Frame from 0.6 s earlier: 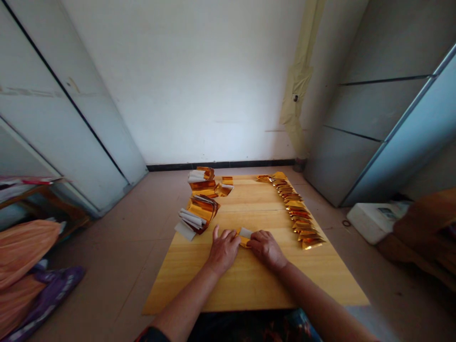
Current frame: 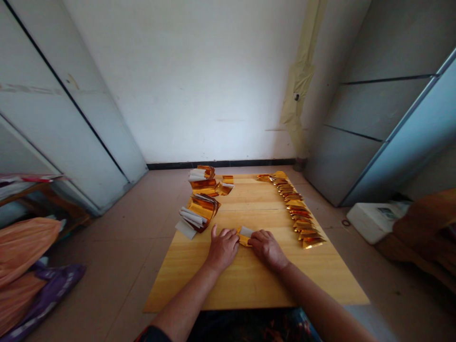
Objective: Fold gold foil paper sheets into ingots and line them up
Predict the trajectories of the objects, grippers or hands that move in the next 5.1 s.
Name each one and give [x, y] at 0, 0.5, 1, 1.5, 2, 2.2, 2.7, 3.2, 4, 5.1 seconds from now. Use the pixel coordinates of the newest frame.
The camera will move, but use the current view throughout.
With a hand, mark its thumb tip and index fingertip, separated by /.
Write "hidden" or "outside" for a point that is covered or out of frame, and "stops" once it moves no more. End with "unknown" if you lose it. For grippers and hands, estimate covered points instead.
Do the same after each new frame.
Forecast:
right hand: [250, 244]/[248, 245] [251, 243]/[248, 244] [253, 240]/[251, 242] [252, 239]/[252, 242] [251, 234]/[253, 238] [251, 235]/[253, 238] [251, 235]/[253, 238] [251, 236]/[252, 238] [257, 237]/[251, 233] [254, 234]/[250, 234]

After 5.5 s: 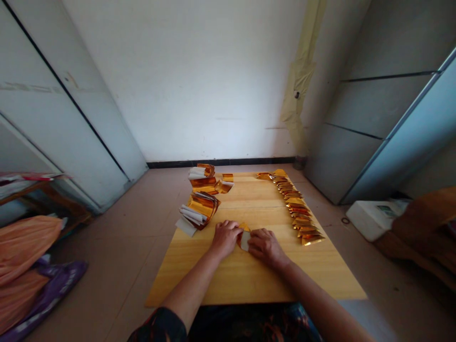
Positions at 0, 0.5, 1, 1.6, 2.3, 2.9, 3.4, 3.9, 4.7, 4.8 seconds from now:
left hand: [237, 234]/[245, 232] [239, 237]/[245, 231] [238, 237]/[244, 231] [241, 241]/[244, 232] [240, 242]/[245, 231] [242, 243]/[245, 231] [242, 243]/[245, 231] [244, 244]/[244, 232] [235, 241]/[241, 238] [237, 242]/[240, 241]
right hand: [249, 248]/[248, 245] [246, 249]/[244, 245] [246, 245]/[246, 247] [246, 244]/[242, 246] [246, 239]/[246, 242] [247, 239]/[247, 242] [253, 239]/[249, 239] [251, 238]/[247, 238] [248, 243]/[248, 247] [250, 243]/[251, 246]

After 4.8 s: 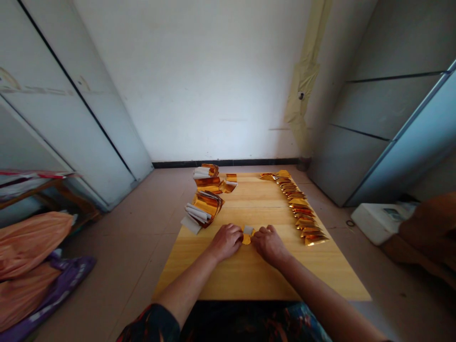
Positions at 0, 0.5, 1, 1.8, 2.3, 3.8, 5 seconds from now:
left hand: [240, 241]/[244, 240] [243, 236]/[240, 240] [240, 228]/[243, 227] [238, 228]/[243, 220] [238, 228]/[244, 223] [243, 241]/[246, 233] [243, 240]/[245, 232]
right hand: [254, 242]/[254, 246] [253, 240]/[254, 242] [256, 232]/[253, 234] [257, 229]/[256, 232] [256, 229]/[255, 232] [248, 237]/[254, 228] [252, 233]/[246, 231]

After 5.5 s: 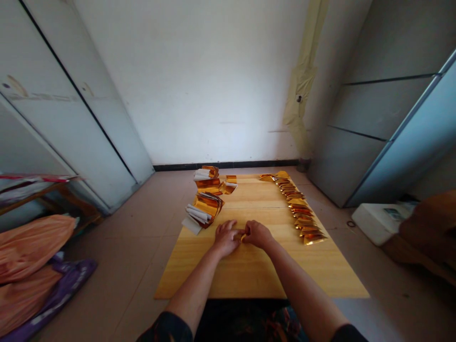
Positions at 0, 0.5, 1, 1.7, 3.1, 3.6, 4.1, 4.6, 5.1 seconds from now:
left hand: [239, 241]/[244, 232] [238, 240]/[244, 231] [237, 242]/[243, 241] [241, 242]/[241, 244] [239, 244]/[245, 226] [238, 245]/[245, 227] [240, 244]/[246, 232] [244, 238]/[243, 241] [242, 232]/[242, 227]
right hand: [245, 239]/[246, 234] [249, 234]/[247, 232] [249, 234]/[247, 232] [253, 231]/[253, 226] [253, 238]/[251, 233] [252, 237]/[252, 236] [250, 240]/[250, 240] [251, 241]/[253, 241] [248, 240]/[248, 230]

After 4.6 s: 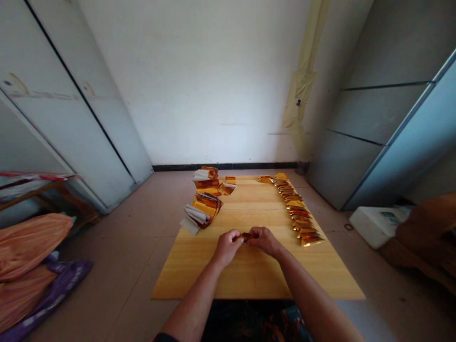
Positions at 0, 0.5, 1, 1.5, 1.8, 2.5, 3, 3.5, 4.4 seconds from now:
folded gold foil paper ingot: [246, 236] [245, 233] [243, 234] [243, 234] [242, 235] [242, 239] [245, 239] [249, 241] [300, 249]
left hand: [242, 239]/[241, 242] [240, 233]/[240, 228] [241, 239]/[242, 228] [241, 239]/[241, 229] [241, 237]/[240, 231] [238, 240]/[242, 228] [246, 244]/[250, 238] [246, 241]/[249, 235] [251, 251]/[252, 236]
right hand: [249, 242]/[251, 242] [246, 241]/[247, 231] [247, 242]/[249, 230] [246, 243]/[248, 231] [242, 244]/[245, 234] [249, 237]/[248, 243] [252, 237]/[253, 242] [257, 236]/[257, 242] [307, 249]/[303, 250]

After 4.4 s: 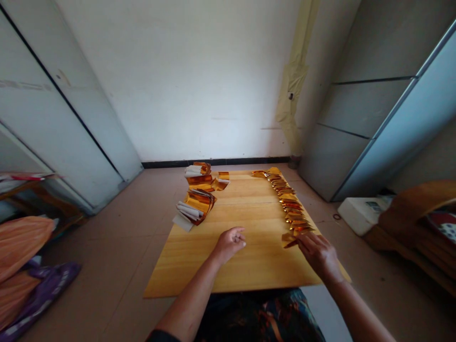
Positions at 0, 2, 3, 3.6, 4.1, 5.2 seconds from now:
folded gold foil paper ingot: [291, 240] [308, 237] stops
gold foil sheet with white back: hidden hidden hidden [210, 194] [244, 225] [239, 230]
left hand: [245, 245]/[245, 230] [208, 214]/[203, 215] [201, 210]/[203, 213] [206, 196]/[208, 197] [232, 223]/[232, 219] [229, 240]/[234, 232]
right hand: [298, 240]/[295, 241] [283, 228]/[278, 229] [243, 236]/[243, 241] [241, 233]/[239, 236] [249, 211]/[248, 206] [250, 226]/[245, 222]

